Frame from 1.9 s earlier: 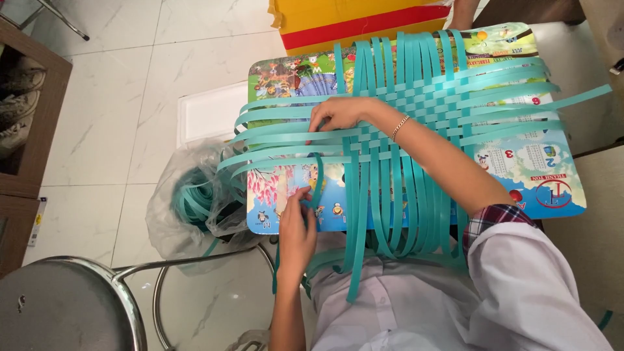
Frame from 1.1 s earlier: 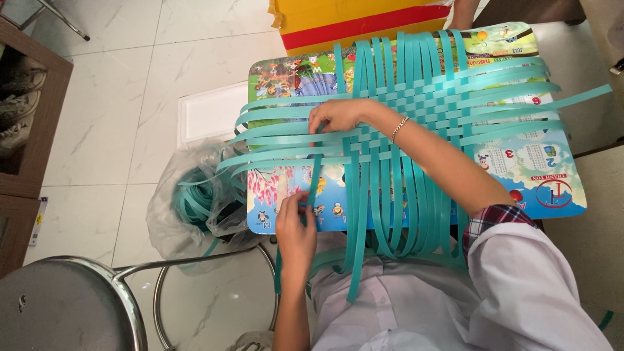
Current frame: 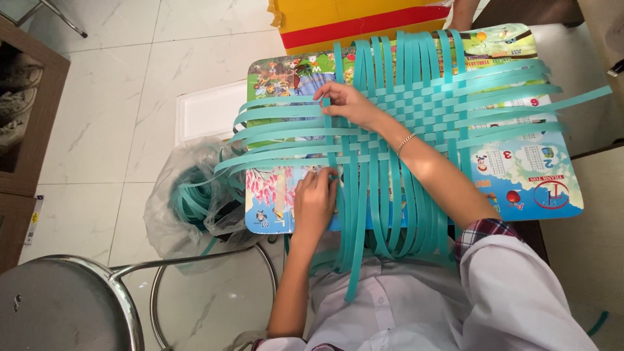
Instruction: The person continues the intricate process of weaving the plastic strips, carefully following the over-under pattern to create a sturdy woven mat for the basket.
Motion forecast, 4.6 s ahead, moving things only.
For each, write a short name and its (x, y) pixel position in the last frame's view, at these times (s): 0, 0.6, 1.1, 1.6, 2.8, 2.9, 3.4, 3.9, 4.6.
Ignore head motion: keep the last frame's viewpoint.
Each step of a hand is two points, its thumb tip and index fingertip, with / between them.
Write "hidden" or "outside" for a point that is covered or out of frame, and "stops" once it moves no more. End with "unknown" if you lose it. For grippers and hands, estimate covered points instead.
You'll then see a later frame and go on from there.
teal plastic strip: (332, 175) (325, 183) (321, 186) (321, 189) (300, 193) (300, 192) (298, 195) (299, 191) (304, 180)
left hand: (335, 180)/(335, 175) (321, 130)/(317, 122) (306, 133)/(302, 129) (305, 133)/(304, 128) (282, 138)/(277, 133) (279, 131)/(275, 125) (298, 131)/(295, 122) (300, 125)/(294, 126) (313, 120)/(308, 115)
right hand: (320, 112)/(313, 97) (319, 119)/(319, 101) (315, 120)/(313, 112) (326, 127)/(316, 113) (288, 126)/(289, 122) (287, 120)/(288, 118) (305, 96)/(297, 95) (303, 101)/(300, 95) (321, 105)/(321, 104)

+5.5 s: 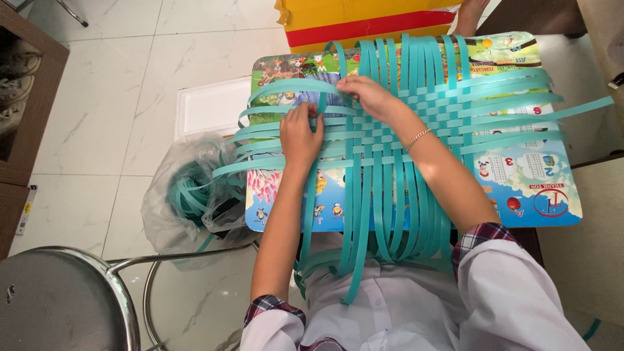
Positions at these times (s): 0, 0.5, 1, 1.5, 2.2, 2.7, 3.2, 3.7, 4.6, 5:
teal plastic strip: (312, 183) (311, 180) (316, 175) (319, 166) (321, 170) (321, 169) (322, 170) (325, 164) (342, 162) (344, 164)
woven teal strip mat: (407, 120) (407, 118) (407, 117) (405, 119) (404, 119) (405, 116) (406, 117) (406, 118) (422, 127) (405, 123)
left hand: (320, 117)/(316, 113) (321, 108)/(317, 103) (330, 107)/(320, 109) (329, 110)/(320, 114) (331, 117)/(334, 97) (331, 117)/(334, 97) (333, 117)/(334, 98) (330, 119)/(338, 98) (342, 199)/(324, 181) (344, 191)/(336, 176)
right hand: (336, 86)/(335, 92) (330, 93)/(331, 96) (332, 84)/(335, 80) (358, 11)/(356, 2) (327, 43)/(331, 38) (333, 29)/(354, 44) (331, 49)/(347, 44) (352, 11)/(357, 2) (464, 149)/(469, 108) (443, 145)/(447, 107)

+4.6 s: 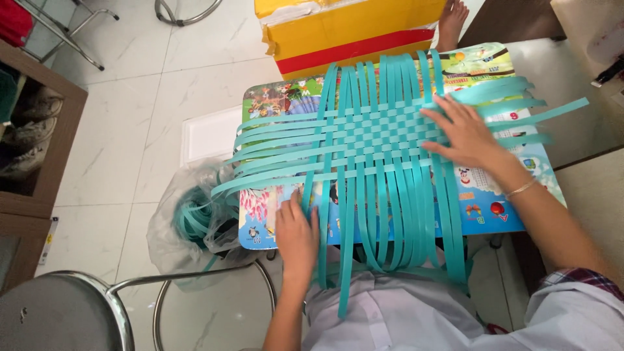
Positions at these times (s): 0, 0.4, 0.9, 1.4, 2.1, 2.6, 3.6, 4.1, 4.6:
teal plastic strip: (311, 174) (314, 175) (314, 173) (321, 175) (324, 172) (317, 173) stops
woven teal strip mat: (380, 134) (366, 131) (370, 129) (375, 134) (378, 132) stops
left hand: (315, 207)/(296, 193) (317, 200)/(308, 187) (306, 193)/(298, 139) (323, 184)/(315, 123) (329, 173)/(316, 120) (329, 173)/(323, 117) (334, 171)/(331, 113) stops
right hand: (419, 148)/(420, 112) (402, 147)/(402, 112) (430, 162)/(424, 96) (425, 175)/(414, 110) (347, 150)/(340, 122) (343, 149)/(336, 120) (343, 149)/(338, 122) (338, 138)/(334, 110) (345, 127)/(338, 111)

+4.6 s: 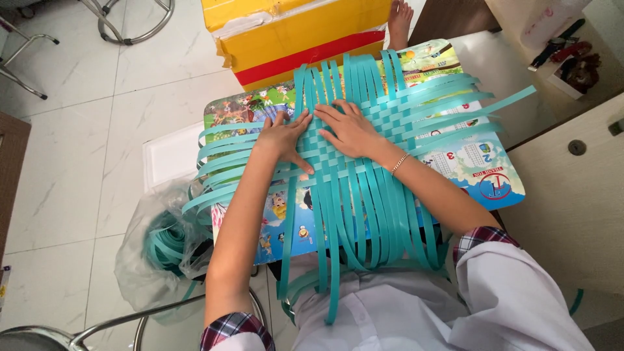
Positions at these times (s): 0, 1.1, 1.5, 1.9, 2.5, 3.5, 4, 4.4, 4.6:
teal plastic strip: (293, 177) (292, 176) (291, 176) (293, 168) (303, 174) (306, 173) (307, 170) (303, 173) (303, 173)
left hand: (316, 176)/(310, 115) (315, 174)/(314, 114) (314, 173)/(306, 112) (298, 183)/(293, 134) (309, 185)/(299, 114) (314, 172)/(307, 120) (305, 153)/(292, 112) (293, 151)/(294, 128) (289, 155)/(289, 147)
right hand: (322, 131)/(314, 116) (319, 133)/(314, 114) (315, 149)/(302, 128) (316, 148)/(305, 138) (316, 148)/(303, 138) (319, 146)/(308, 142) (325, 159)/(313, 156) stops

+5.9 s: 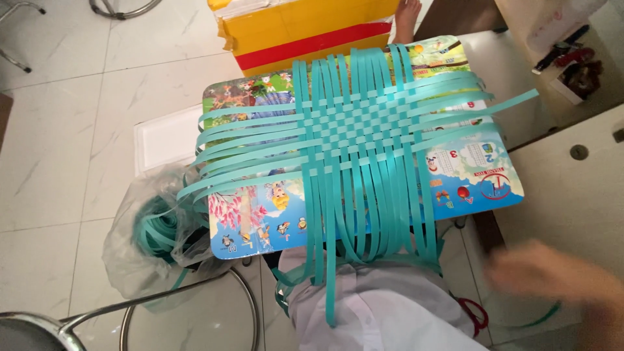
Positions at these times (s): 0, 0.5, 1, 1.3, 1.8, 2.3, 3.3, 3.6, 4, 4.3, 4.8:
teal plastic strip: (541, 318) (555, 316) (501, 296) (434, 288) (316, 314) (313, 301) (303, 265) (314, 269) (314, 257) (290, 242) (229, 244)
right hand: (497, 281)/(510, 292) (442, 278)/(449, 289) (486, 286)/(486, 293) (431, 301)/(440, 311) (333, 209)/(337, 216) (301, 162)/(294, 161) (296, 176)/(299, 173) (296, 169)/(294, 171) (297, 158)/(289, 137) (321, 121)/(326, 119) (336, 112)/(333, 109)

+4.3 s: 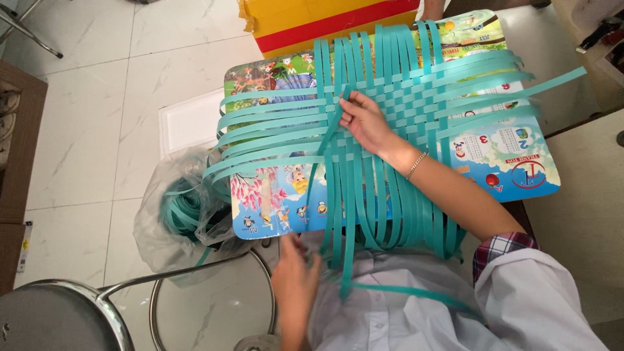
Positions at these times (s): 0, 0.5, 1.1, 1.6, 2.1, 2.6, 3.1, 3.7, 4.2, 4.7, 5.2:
teal plastic strip: (308, 226) (248, 226) (302, 232) (299, 223) (304, 220) (299, 217) (295, 210) (307, 205) (305, 203) (310, 203) (294, 213)
left hand: (315, 255)/(301, 248) (249, 292)/(253, 296) (285, 289)/(267, 252) (311, 137)/(304, 112) (304, 129)/(294, 108) (280, 123)/(275, 117) (248, 150)/(244, 144) (241, 167)/(242, 161) (242, 163)/(243, 161) (280, 149)/(280, 147) (287, 147)/(282, 140)
right hand: (342, 103)/(347, 101) (358, 94)/(354, 91) (322, 131)/(316, 119) (327, 129)/(315, 126) (322, 136)/(316, 137) (318, 137)/(322, 140) (317, 139)/(321, 139) (282, 145)/(272, 140) (288, 135)/(280, 130) (310, 110)/(302, 102) (299, 120)/(291, 117)

